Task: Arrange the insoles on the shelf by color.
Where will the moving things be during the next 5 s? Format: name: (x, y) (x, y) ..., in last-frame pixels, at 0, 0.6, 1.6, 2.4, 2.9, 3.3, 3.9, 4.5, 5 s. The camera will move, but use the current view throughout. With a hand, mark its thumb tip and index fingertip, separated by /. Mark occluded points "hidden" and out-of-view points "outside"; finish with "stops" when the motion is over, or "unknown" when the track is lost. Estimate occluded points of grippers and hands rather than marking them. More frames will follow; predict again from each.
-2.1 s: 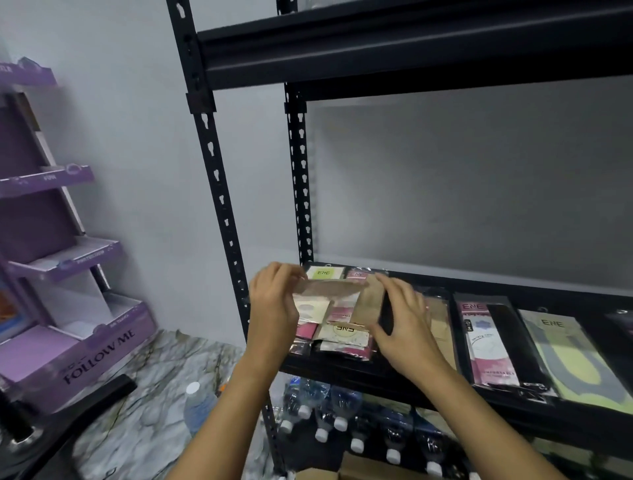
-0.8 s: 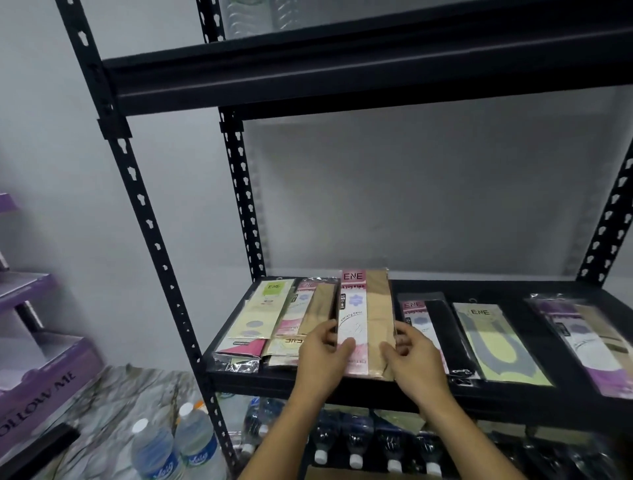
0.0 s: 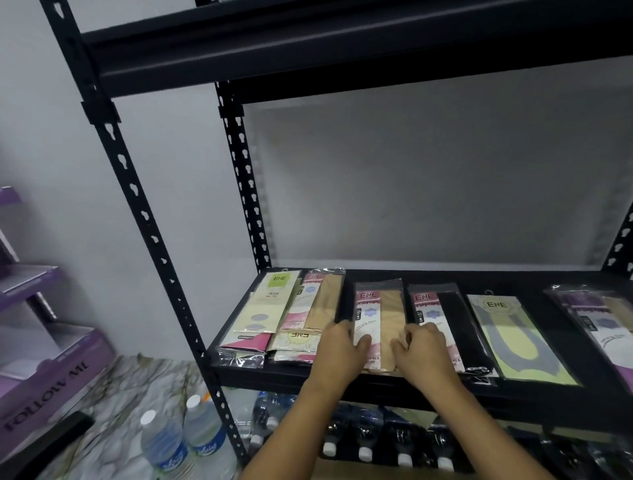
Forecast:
beige sock pack with pink label: (314, 301) (310, 300) (347, 287) (381, 324) stops
gray insole pack: (267, 302) (267, 302) (267, 302) (267, 302) (267, 302) (267, 314) (263, 323) (286, 314) (334, 320)
left hand: (367, 333)/(359, 331) (279, 332)/(270, 313) (334, 324)/(328, 307) (371, 338)/(362, 342) (283, 333)/(259, 303) (282, 343)/(278, 328) (266, 355)/(271, 345) (278, 360)/(259, 348) (317, 350)/(307, 325)
right hand: (395, 338)/(403, 334) (315, 317)/(329, 322) (368, 333)/(371, 320) (404, 348)/(411, 351) (334, 327)/(336, 322) (301, 333)/(304, 322) (293, 342)/(305, 337) (301, 326)/(312, 317) (353, 329)/(350, 318)

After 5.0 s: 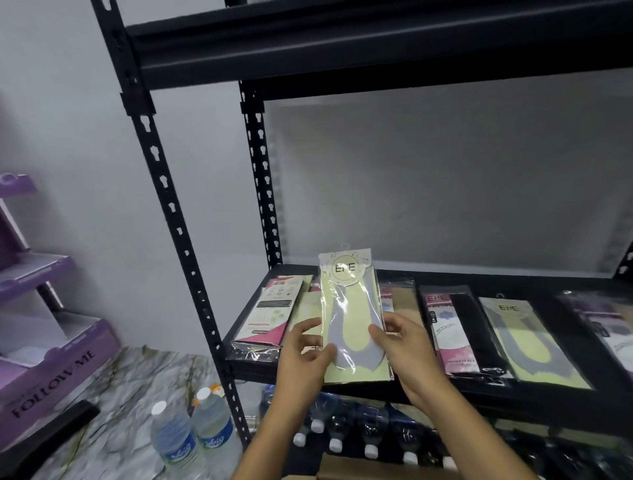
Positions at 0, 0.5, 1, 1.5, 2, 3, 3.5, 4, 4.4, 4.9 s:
gray insole pack: (352, 317) (491, 323) (549, 346) (540, 344) stops
pale yellow insole pack: (310, 309) (310, 309) (310, 309) (310, 309) (310, 309) (309, 322) (323, 309) (333, 313) (371, 323) (491, 323)
left hand: (335, 346)/(325, 321) (472, 338)/(457, 317) (531, 361)/(514, 358) (509, 340)/(502, 329) (349, 333)/(337, 318) (273, 337)/(274, 328) (326, 354)/(294, 319) (325, 324)/(325, 307) (359, 335)/(342, 318) (484, 332)/(467, 312)
right hand: (371, 326)/(368, 316) (523, 339)/(518, 320) (583, 366)/(569, 357) (547, 345)/(549, 333) (386, 331)/(388, 319) (361, 305)/(362, 305) (367, 323)/(374, 308) (383, 319)/(381, 312) (397, 343)/(400, 331) (525, 334)/(521, 327)

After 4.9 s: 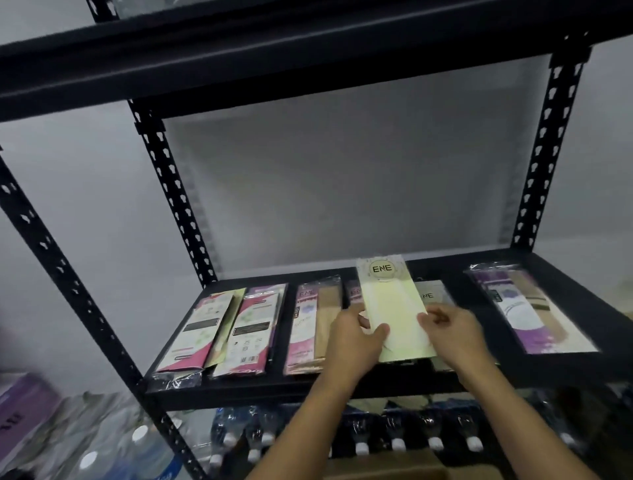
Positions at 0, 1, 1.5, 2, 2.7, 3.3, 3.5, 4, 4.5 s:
pale yellow insole pack: (394, 309) (445, 326) stops
black sock pack with pink label: (197, 333) (197, 333) (197, 333) (195, 330) (193, 327) (224, 297) (249, 304) (348, 303) (372, 316)
left hand: (383, 320)/(371, 303) (396, 315)/(382, 302) (232, 339)/(217, 327) (204, 356)/(199, 351) (149, 326)/(165, 317) (226, 334)/(206, 310) (253, 342)/(240, 316) (349, 325)/(343, 321) (372, 332)/(355, 342)
right hand: (420, 314)/(419, 308) (440, 320)/(446, 311) (299, 327)/(302, 319) (244, 347)/(250, 333) (229, 330)/(234, 295) (259, 315)/(256, 306) (284, 326)/(279, 309) (375, 324)/(368, 312) (401, 335)/(399, 338)

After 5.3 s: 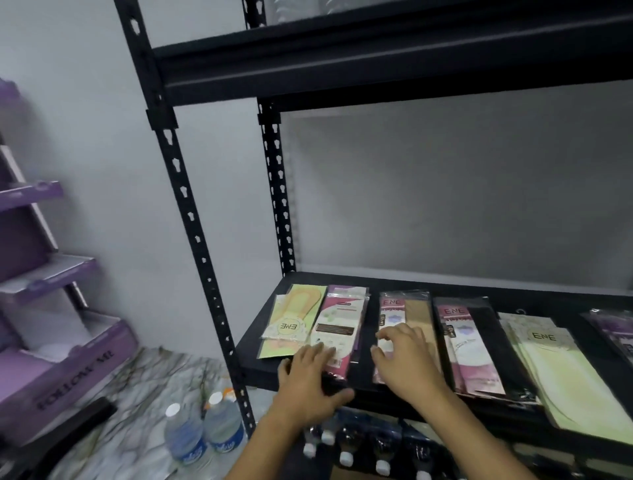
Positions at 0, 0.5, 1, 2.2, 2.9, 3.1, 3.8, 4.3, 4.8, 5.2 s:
black sock pack with pink label: (335, 329) (332, 339) (335, 325) (337, 326) (376, 298) (409, 306) (489, 344) stops
orange insole pack: (296, 313) (296, 313) (296, 313) (296, 313) (296, 313) (296, 313) (296, 313) (296, 313) (296, 313) (293, 334)
left hand: (352, 388)/(335, 342) (329, 384)/(331, 360) (318, 368)/(300, 321) (311, 329)/(316, 323) (368, 332)/(348, 302) (392, 336)/(378, 305) (479, 348)/(466, 355) (427, 329)/(419, 322) (299, 356)/(287, 331) (292, 378)/(294, 364)
right hand: (373, 340)/(375, 328) (359, 372)/(340, 332) (344, 317)/(339, 313) (351, 318)/(345, 279) (405, 322)/(399, 309) (432, 335)/(434, 319) (519, 360)/(523, 364) (487, 333)/(491, 326) (329, 340)/(330, 325) (323, 367)/(325, 346)

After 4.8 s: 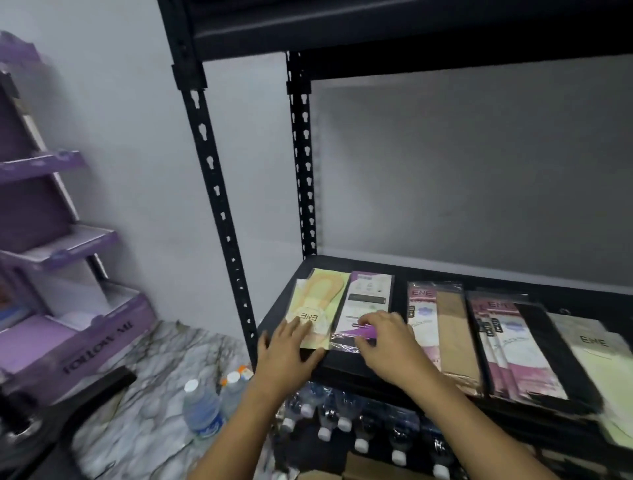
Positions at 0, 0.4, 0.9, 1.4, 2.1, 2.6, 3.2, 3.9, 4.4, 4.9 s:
orange insole pack: (316, 302) (318, 322) (303, 323) (334, 303) (384, 329) (482, 353) outside (612, 373) stops
pink insole pack: (315, 340) (315, 340) (315, 340) (315, 340) (315, 340) (315, 340) (315, 340) (315, 340) (315, 340) (303, 330)
left hand: (323, 344)/(310, 318) (315, 366)/(317, 352) (251, 335)/(262, 330) (321, 368)/(290, 347) (358, 318)/(343, 290) (479, 376)/(445, 321) outside/(630, 361) (589, 367)/(571, 343) (363, 335)/(353, 318) (301, 369)/(308, 349)
right hand: (357, 330)/(358, 314) (348, 357)/(350, 335) (355, 306)/(355, 322) (377, 320)/(388, 319) (435, 339)/(435, 319) (532, 371)/(535, 352) outside (615, 377)/(620, 362) (439, 333)/(439, 316) (337, 353)/(338, 337)

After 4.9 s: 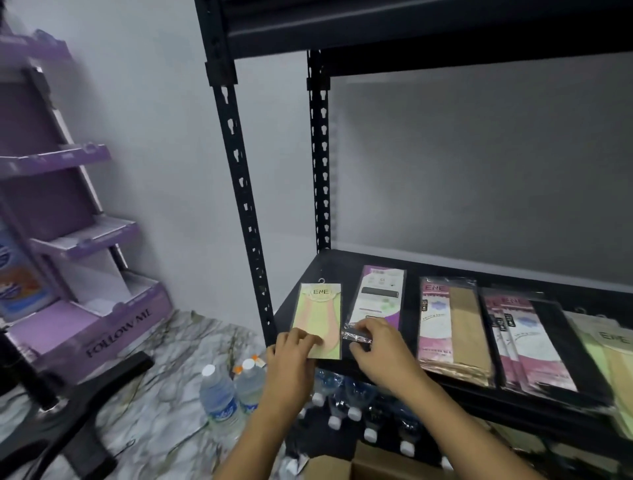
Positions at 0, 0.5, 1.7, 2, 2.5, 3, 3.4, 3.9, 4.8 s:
pink insole pack: (318, 319) (331, 330) outside outside outside stops
beige sock pack with purple label: (377, 300) (377, 300) (377, 300) (377, 300) (377, 300) (377, 300) (378, 301) (358, 313) (408, 315)
left hand: (316, 356)/(322, 338) (326, 366)/(314, 347) outside/(594, 354) outside/(619, 373) outside/(607, 348) (406, 325)/(403, 315) (378, 361)/(370, 328) (324, 315)/(337, 316) (398, 339)/(383, 314)
right hand: (351, 341)/(352, 326) (350, 346)/(342, 352) outside outside outside (470, 332)/(467, 321) (390, 335)/(386, 315) (381, 346)/(375, 303) (440, 346)/(445, 319)

